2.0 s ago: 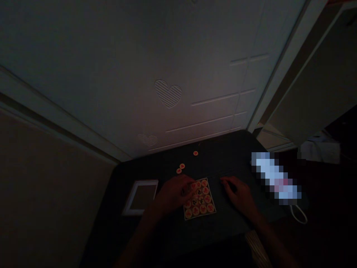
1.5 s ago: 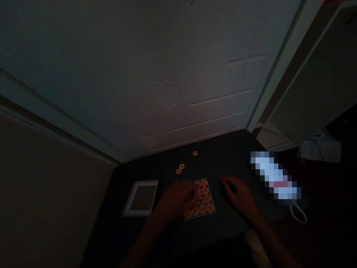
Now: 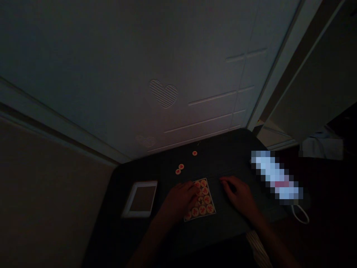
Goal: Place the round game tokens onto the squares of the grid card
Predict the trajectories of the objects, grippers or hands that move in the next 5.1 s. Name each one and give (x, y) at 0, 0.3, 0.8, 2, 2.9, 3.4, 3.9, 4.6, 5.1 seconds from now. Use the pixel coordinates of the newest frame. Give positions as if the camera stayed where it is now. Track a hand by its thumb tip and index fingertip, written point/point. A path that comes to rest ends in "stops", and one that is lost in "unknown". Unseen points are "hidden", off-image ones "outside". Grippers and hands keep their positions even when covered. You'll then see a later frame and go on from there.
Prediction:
round wooden game token: (178, 172) (178, 172) (178, 171) (184, 184) (198, 200) stops
left hand: (196, 197)/(200, 194) (196, 197)/(200, 194) (180, 175)/(181, 169) (183, 188)/(185, 182) (200, 207)/(198, 203) (196, 206)/(198, 203) (195, 206)/(197, 206) (195, 200)/(197, 200) (192, 197)/(194, 196)

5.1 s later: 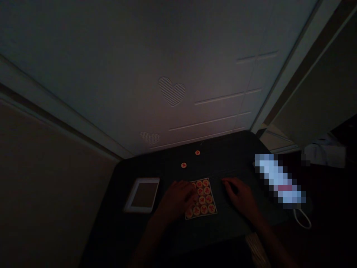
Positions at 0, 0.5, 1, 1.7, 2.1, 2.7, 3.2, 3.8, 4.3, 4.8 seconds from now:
round wooden game token: (197, 153) (197, 153) (197, 153) (197, 153) (196, 155) (197, 180) (194, 198) (194, 201) stops
left hand: (194, 196)/(196, 195) (191, 190)/(192, 189) (181, 187)/(182, 183) (178, 193)/(181, 189) stops
right hand: (227, 185)/(222, 181) (226, 184)/(222, 181) (226, 185)/(222, 181) (204, 167)/(202, 166) (191, 156)/(191, 151) (196, 184)/(195, 181) (195, 207)/(190, 203) (196, 208)/(191, 208) (196, 207)/(192, 209) (201, 208)/(196, 207)

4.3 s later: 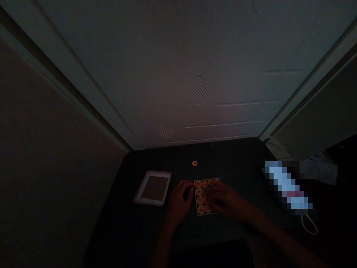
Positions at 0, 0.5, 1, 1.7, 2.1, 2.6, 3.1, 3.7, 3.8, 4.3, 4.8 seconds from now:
round wooden game token: (195, 163) (195, 163) (195, 163) (197, 162) (199, 173) (204, 184) (205, 190) stops
left hand: (192, 189)/(195, 186) (192, 189)/(195, 186) (191, 179)/(193, 175) (199, 164)/(199, 162) (198, 171)/(197, 170) (204, 190)/(203, 188) (207, 196)/(206, 191) stops
right hand: (211, 203)/(207, 204) (215, 205)/(210, 204) (230, 188)/(225, 183) (233, 186)/(227, 184) stops

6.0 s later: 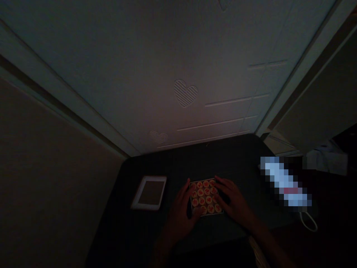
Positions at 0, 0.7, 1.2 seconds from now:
left hand: (199, 208)/(195, 187) (193, 203)/(194, 188) (195, 202)/(199, 187)

